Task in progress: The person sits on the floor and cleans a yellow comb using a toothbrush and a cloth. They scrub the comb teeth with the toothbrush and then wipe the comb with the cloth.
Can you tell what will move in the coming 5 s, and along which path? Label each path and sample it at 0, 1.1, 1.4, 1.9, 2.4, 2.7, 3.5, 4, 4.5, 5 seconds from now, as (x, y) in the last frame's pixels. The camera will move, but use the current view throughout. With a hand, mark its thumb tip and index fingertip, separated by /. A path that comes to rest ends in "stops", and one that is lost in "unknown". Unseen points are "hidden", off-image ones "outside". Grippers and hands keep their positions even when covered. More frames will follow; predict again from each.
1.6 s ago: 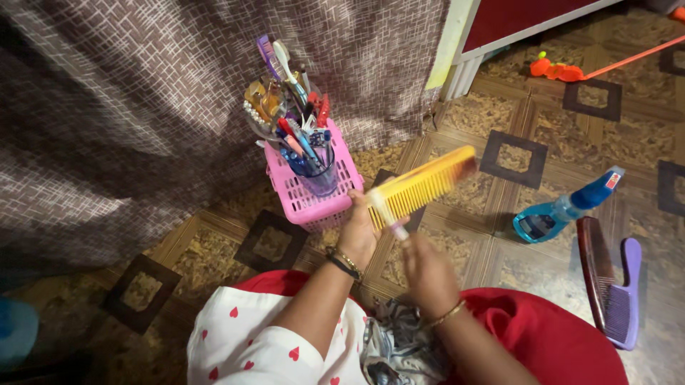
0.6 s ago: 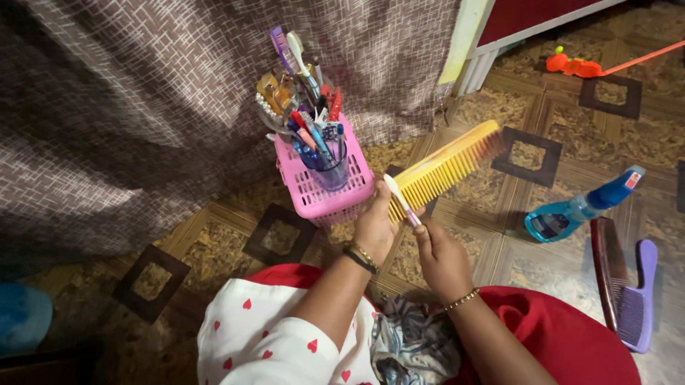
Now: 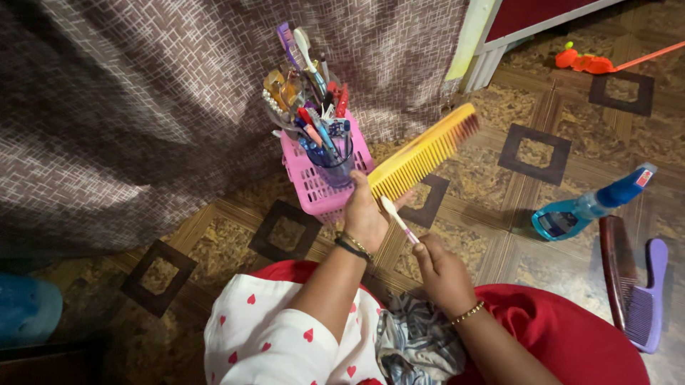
yellow comb: (424, 153) (447, 166) (444, 171) (444, 176) (448, 181) (446, 180) (441, 180) (436, 171) (437, 172) (435, 197)
white and pink toothbrush: (410, 235) (476, 193) (442, 214) (471, 196) (505, 192) (470, 205) (508, 192) (453, 213) (479, 197) (473, 242)
left hand: (357, 175)/(396, 167) (390, 180)/(411, 177) (394, 180)/(412, 178) (394, 184)/(411, 181) (398, 185)/(413, 184) (398, 183)/(414, 182) (393, 181)/(408, 179) (388, 178)/(404, 175) (384, 178)/(402, 177) (371, 204)/(394, 198)
right hand: (418, 244)/(419, 247) (477, 208)/(472, 213) (451, 227)/(455, 228) (477, 212)/(473, 219) (503, 203)/(491, 214) (485, 214)/(482, 219) (506, 208)/(500, 217) (461, 221)/(468, 223) (482, 214)/(477, 221) (475, 254)/(469, 256)

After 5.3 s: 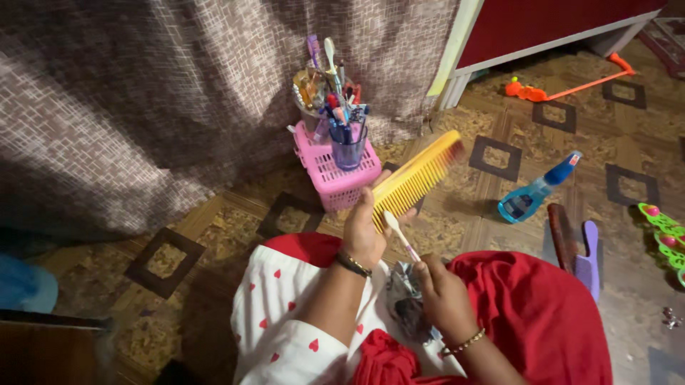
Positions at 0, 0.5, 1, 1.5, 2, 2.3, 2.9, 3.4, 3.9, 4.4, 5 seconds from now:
yellow comb: (415, 180) (430, 184) (435, 184) (430, 171) (433, 168) (437, 181) (432, 181) (429, 191) (432, 196) (436, 201) (439, 204)
white and pink toothbrush: (413, 253) (407, 243) (403, 235) (394, 248) (400, 242) (434, 225) (418, 242) (472, 224) (492, 218) (482, 222) (477, 220)
left hand: (366, 189)/(392, 175) (359, 187)/(393, 175) (360, 190)/(398, 178) (347, 186)/(389, 171) (356, 182)/(387, 172) (369, 186)/(393, 177) (371, 185)/(389, 177) (370, 185)/(390, 180) (373, 187)/(391, 184) (377, 188)/(396, 187) (381, 189)/(401, 190)
right hand: (419, 263)/(420, 266) (415, 257)/(411, 269) (411, 254)/(405, 269) (404, 259)/(400, 275) (409, 255)/(407, 265) (441, 239)/(435, 247) (431, 257)/(427, 262) (478, 237)/(472, 244) (495, 236)/(482, 244) (491, 232)/(480, 240) (486, 233)/(478, 240)

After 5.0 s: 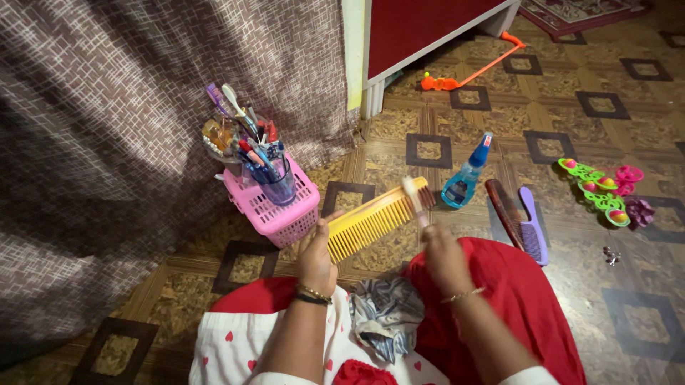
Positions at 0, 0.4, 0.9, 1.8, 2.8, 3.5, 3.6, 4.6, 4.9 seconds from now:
yellow comb: (379, 219) (378, 222) (377, 223) (372, 205) (369, 217) (366, 216) (364, 218) (379, 211) (375, 210)
white and pink toothbrush: (423, 219) (423, 222) (423, 232) (384, 258) (429, 223) (429, 222) (422, 233) (403, 233) (382, 254)
left hand: (319, 222)/(340, 215) (340, 228)/(348, 216) (355, 239)/(348, 209) (312, 227)/(329, 215) (314, 227)/(330, 219) (308, 226)/(324, 219) (307, 226)/(323, 220) (318, 225)/(343, 214) (316, 226)/(341, 213)
right hand: (434, 230)/(430, 238) (428, 231)/(421, 243) (428, 240)/(424, 253) (396, 265)/(399, 268) (431, 236)/(425, 248) (434, 242)/(428, 252) (434, 240)/(429, 250) (406, 244)/(404, 250) (393, 266)/(393, 265)

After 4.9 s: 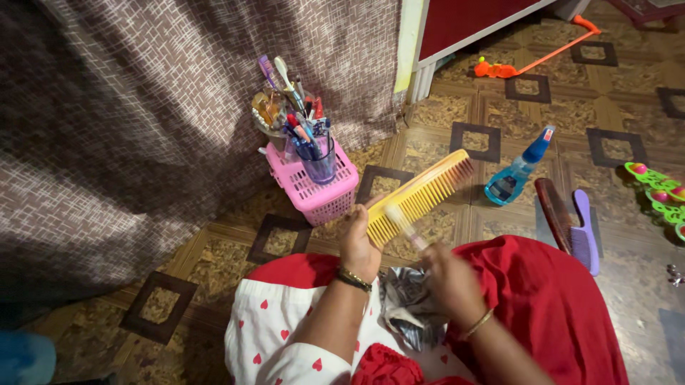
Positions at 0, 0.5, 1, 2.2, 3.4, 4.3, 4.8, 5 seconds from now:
yellow comb: (418, 197) (419, 202) (445, 216) (409, 188) (409, 189) (413, 192) (412, 196) (414, 201)
white and pink toothbrush: (418, 243) (469, 216) (534, 193) (441, 222) (409, 232) (441, 217) (456, 216) (480, 206)
left hand: (356, 206)/(382, 196) (358, 207)/(378, 198) (366, 212)/(376, 210) (350, 208)/(365, 186) (355, 209)/(373, 190) (352, 207)/(375, 191) stops
right hand: (429, 256)/(429, 255) (477, 223)/(470, 230) (506, 214)/(510, 203) (446, 247)/(444, 232) (421, 254)/(419, 252) (457, 229)/(446, 243) (462, 233)/(467, 222) (476, 224)/(478, 217)

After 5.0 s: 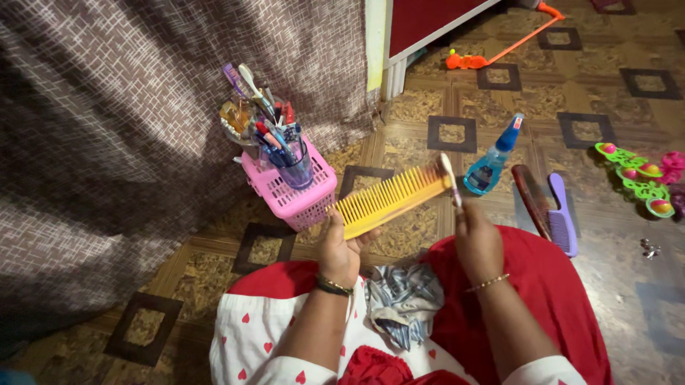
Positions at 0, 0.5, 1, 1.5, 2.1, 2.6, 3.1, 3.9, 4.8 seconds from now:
yellow comb: (390, 199) (390, 202) (384, 195) (383, 190) (377, 185) (384, 189) (388, 200) (328, 194) (307, 182)
white and pink toothbrush: (457, 198) (452, 207) (440, 213) (428, 215) (376, 250) (399, 233) (420, 212) (395, 236) (386, 261)
left hand: (330, 212)/(351, 197) (327, 209)/(350, 195) (325, 210)/(345, 196) (324, 211)/(345, 198) (323, 213)/(342, 193) (327, 213)/(344, 196) (331, 212)/(346, 202) (355, 208)/(383, 204) (297, 218)/(348, 194)
right hand: (455, 216)/(457, 209) (453, 220)/(455, 210) (441, 228)/(443, 219) (430, 233)/(431, 220) (390, 266)/(390, 252) (408, 250)/(409, 242) (429, 231)/(431, 219) (407, 247)/(401, 250) (402, 289)/(392, 266)

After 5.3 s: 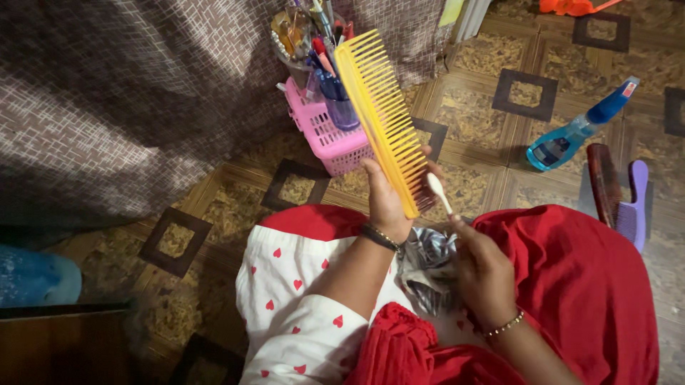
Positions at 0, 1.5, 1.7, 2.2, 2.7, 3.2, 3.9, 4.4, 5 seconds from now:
yellow comb: (385, 123) (433, 157) (432, 160) (405, 149) (379, 173) (396, 187) (411, 228) (420, 210) (425, 176)
white and pink toothbrush: (452, 216) (448, 208) (443, 208) (442, 213) (434, 219) (458, 212) (445, 199) stops
grey striped cloth: (427, 269) (427, 269) (427, 269) (427, 269) (427, 269) (427, 269) (476, 262) (496, 244) (453, 189)
left hand: (356, 162)/(423, 149) (398, 159)/(452, 162) (390, 156)/(455, 168) (383, 158)/(421, 149) (359, 161)/(408, 148) (343, 156)/(391, 135) (424, 196)/(407, 188) (428, 200)/(440, 195) (406, 160)/(442, 157)
right hand: (455, 253)/(449, 230) (457, 240)/(450, 217) (450, 246)/(443, 221) (449, 245)/(442, 215) (447, 254)/(437, 230) (461, 258)/(453, 237) (509, 248)/(507, 235) (535, 219)/(546, 205) (430, 216)/(428, 187)

